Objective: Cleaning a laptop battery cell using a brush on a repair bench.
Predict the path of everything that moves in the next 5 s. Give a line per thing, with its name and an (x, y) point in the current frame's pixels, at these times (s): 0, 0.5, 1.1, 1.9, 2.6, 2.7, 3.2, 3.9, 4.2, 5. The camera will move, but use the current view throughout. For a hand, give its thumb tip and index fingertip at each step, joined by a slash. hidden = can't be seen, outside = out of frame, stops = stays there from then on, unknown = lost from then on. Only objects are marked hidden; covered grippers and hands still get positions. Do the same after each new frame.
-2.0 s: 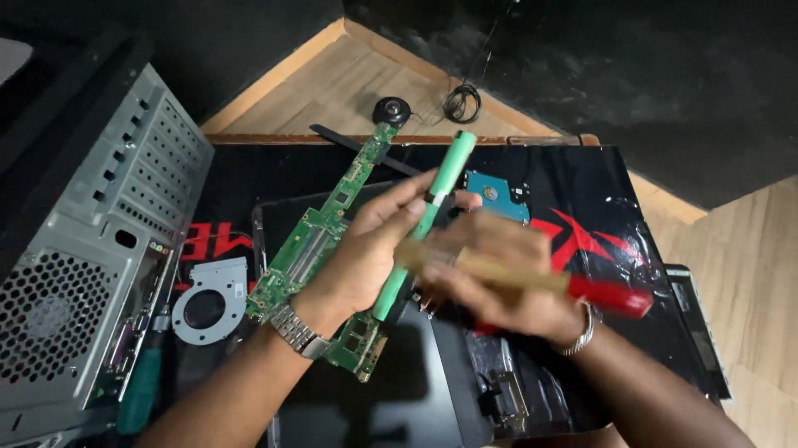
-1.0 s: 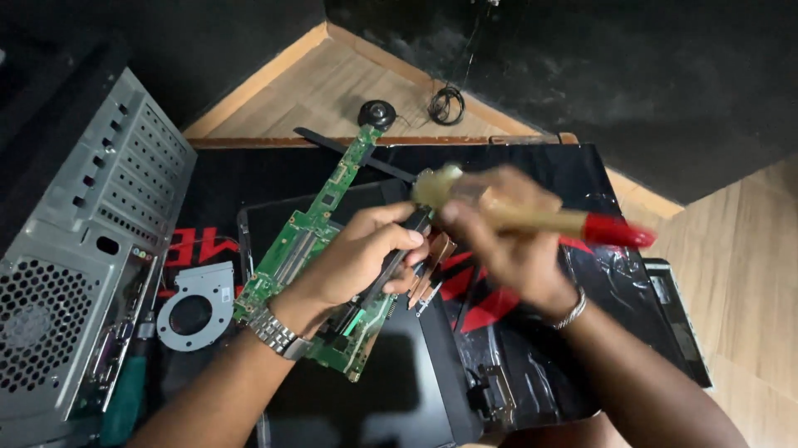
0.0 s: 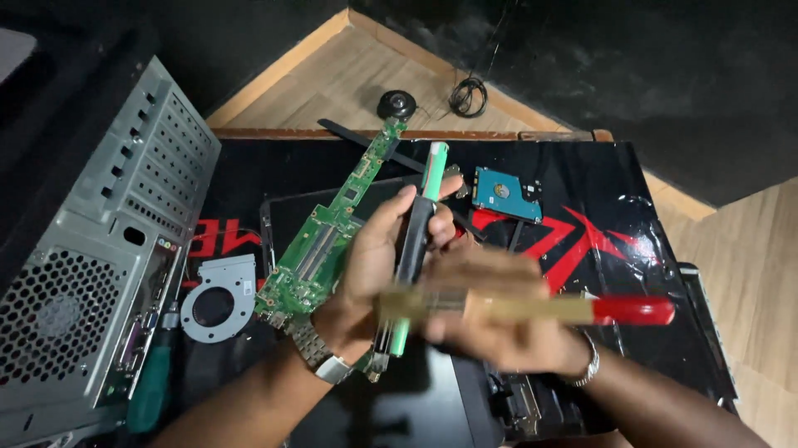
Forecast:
green laptop battery cell pack: (416, 246) (413, 247) (423, 258) (423, 253) (398, 191) (430, 185) (458, 203) (475, 193) (470, 195) (465, 203)
wooden paintbrush with red tip: (524, 307) (541, 266) (522, 293) (544, 289) (549, 197) (572, 172) (588, 170) (536, 295) (564, 250) (591, 202)
left hand: (409, 186)/(459, 182) (436, 204)/(432, 196) (410, 188)/(453, 184) (401, 183)/(433, 192) (271, 170)/(387, 164) (300, 164)/(424, 157) (417, 253)/(456, 161) (447, 265)/(447, 150) (439, 273)/(450, 148) (429, 255)/(458, 156)
right hand: (430, 321)/(423, 296) (440, 284)/(438, 254) (441, 321)/(430, 288) (444, 303)/(441, 275) (487, 213)/(475, 229) (519, 175)/(502, 187) (520, 166)/(528, 208) (462, 258)/(473, 242) (485, 229)/(481, 233) (503, 199)/(508, 224)

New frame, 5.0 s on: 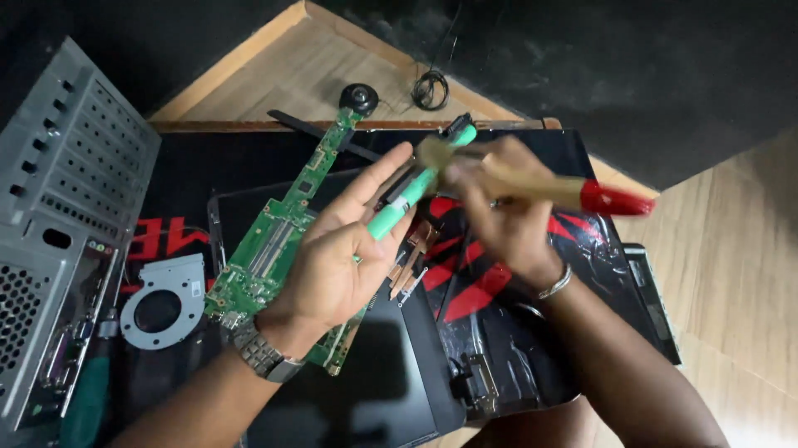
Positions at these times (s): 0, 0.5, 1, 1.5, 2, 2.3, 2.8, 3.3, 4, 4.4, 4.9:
green laptop battery cell pack: (415, 189) (409, 185) (418, 192) (395, 161) (423, 171) (424, 174) (418, 178) (400, 165) (415, 197) (415, 195) (431, 164)
wooden paintbrush with red tip: (534, 184) (549, 160) (555, 136) (558, 153) (494, 205) (493, 208) (476, 246) (451, 323) (520, 209) (521, 200) (515, 159)
left hand: (381, 243)/(408, 144) (370, 232)/(395, 142) (413, 230)/(440, 182) (379, 203)/(404, 163) (404, 221)/(436, 180) (403, 223)/(437, 180) (403, 221)/(429, 182) (396, 218)/(401, 166) (401, 259)/(415, 163) (398, 268)/(419, 161) (397, 243)/(429, 163)
right hand: (452, 184)/(459, 209) (469, 146)/(468, 163) (479, 133)/(483, 160) (479, 169)/(476, 128) (413, 229)/(410, 215) (413, 229)/(408, 225) (405, 236)/(407, 232) (396, 284)/(409, 284) (439, 195)/(447, 183) (440, 192)/(453, 175) (479, 153)/(475, 155)

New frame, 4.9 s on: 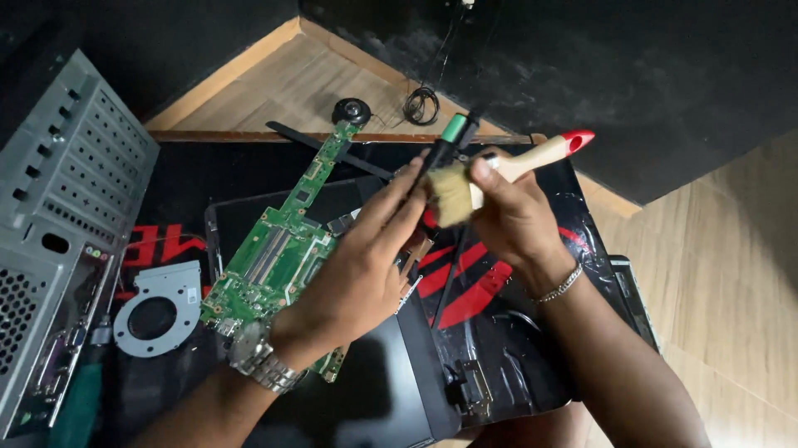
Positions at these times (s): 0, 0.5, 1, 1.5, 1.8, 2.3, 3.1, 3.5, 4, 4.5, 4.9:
green laptop battery cell pack: (430, 174) (428, 196) (420, 196) (427, 194) (424, 196) (421, 192) (427, 219) (401, 220) (377, 225) stops
wooden paintbrush with red tip: (509, 171) (514, 165) (552, 166) (518, 233) (551, 186) (487, 272) (540, 151) (504, 193) (478, 220) (465, 270) (489, 225)
left hand: (396, 250)/(429, 173) (411, 255)/(421, 173) (402, 260)/(422, 177) (416, 266)/(417, 179) (403, 274)/(424, 176) (397, 268)/(414, 180) (415, 240)/(430, 197) (395, 210)/(373, 164) (358, 207)/(361, 177) (374, 209)/(385, 175) (372, 205)/(392, 174)
right hand: (475, 165)/(472, 167) (498, 145)/(473, 144) (485, 155)/(486, 168) (428, 240)/(454, 252) (464, 175)/(469, 187) (457, 216)/(450, 211) (475, 137)/(491, 144) (429, 198)/(425, 188) (387, 245)/(402, 231) (385, 293)/(385, 276) (404, 247)/(406, 236)

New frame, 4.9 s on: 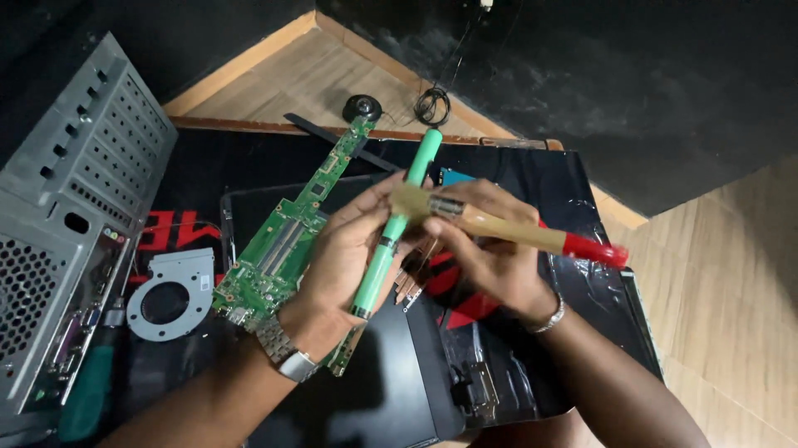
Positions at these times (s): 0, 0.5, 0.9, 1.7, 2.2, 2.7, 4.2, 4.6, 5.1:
green laptop battery cell pack: (397, 224) (404, 234) (408, 243) (401, 245) (401, 251) (407, 253) (390, 237) (394, 242) (386, 229)
wooden paintbrush with red tip: (509, 229) (515, 236) (545, 194) (544, 179) (541, 182) (546, 179) (498, 243) (481, 254) (476, 257)
left hand: (391, 203)/(411, 173) (406, 209)/(434, 170) (414, 212)/(430, 170) (411, 218)/(426, 170) (418, 229)/(435, 182) (418, 235)/(429, 184) (355, 180)/(396, 176) (351, 183)/(402, 181) (331, 179)/(385, 168)
right hand: (422, 246)/(424, 236) (442, 252)/(474, 213) (464, 186)/(474, 182) (466, 177)/(474, 188) (455, 185)/(475, 203) (463, 170)/(482, 176) (419, 240)/(426, 236) (427, 254)/(419, 246) (409, 272)/(406, 264)

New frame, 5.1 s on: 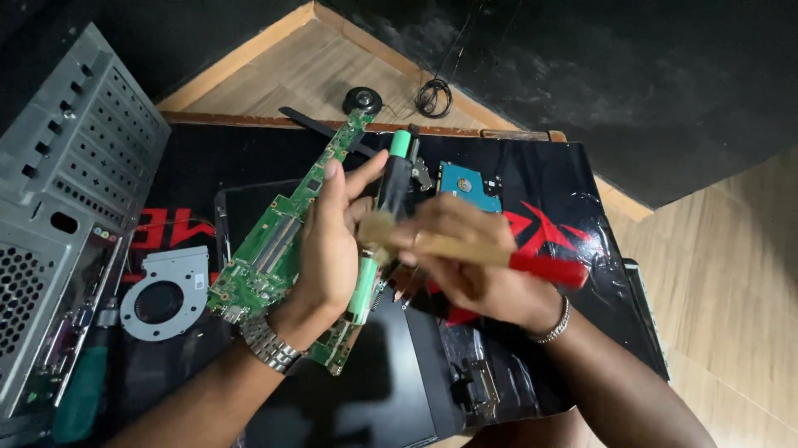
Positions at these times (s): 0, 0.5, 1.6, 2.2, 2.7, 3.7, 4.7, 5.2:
green laptop battery cell pack: (382, 224) (368, 210) (397, 250) (390, 271) (380, 274) (374, 262) (363, 256) (335, 232)
wooden paintbrush with red tip: (474, 253) (475, 270) (536, 176) (528, 191) (530, 165) (550, 194) (487, 231) (386, 258)
left hand: (324, 173)/(380, 161) (384, 192)/(352, 146) (404, 203)/(425, 208) (436, 221)/(434, 243) (434, 236)/(441, 207) (404, 195)/(425, 195) (359, 179)/(384, 171) (317, 163)/(333, 139)
right hand: (405, 269)/(402, 260) (410, 325)/(391, 308) (457, 182)/(467, 198) (449, 183)/(473, 203) (450, 189)/(463, 210) (459, 191)/(481, 215) (418, 239)/(432, 247) (372, 297)/(394, 254)

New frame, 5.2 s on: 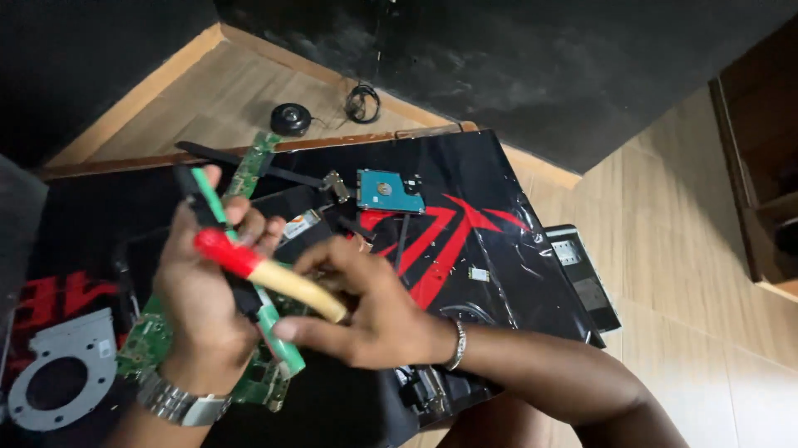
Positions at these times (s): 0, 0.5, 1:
green laptop battery cell pack: (242, 268) (276, 261) (482, 179)
wooden paintbrush with red tip: (293, 285) (306, 283) (476, 165)
left hand: (203, 201)/(221, 171) (227, 207)/(231, 182) (300, 229)/(324, 218)
right hand: (284, 329)/(302, 279) (316, 336)/(301, 300) (489, 206)/(506, 203)

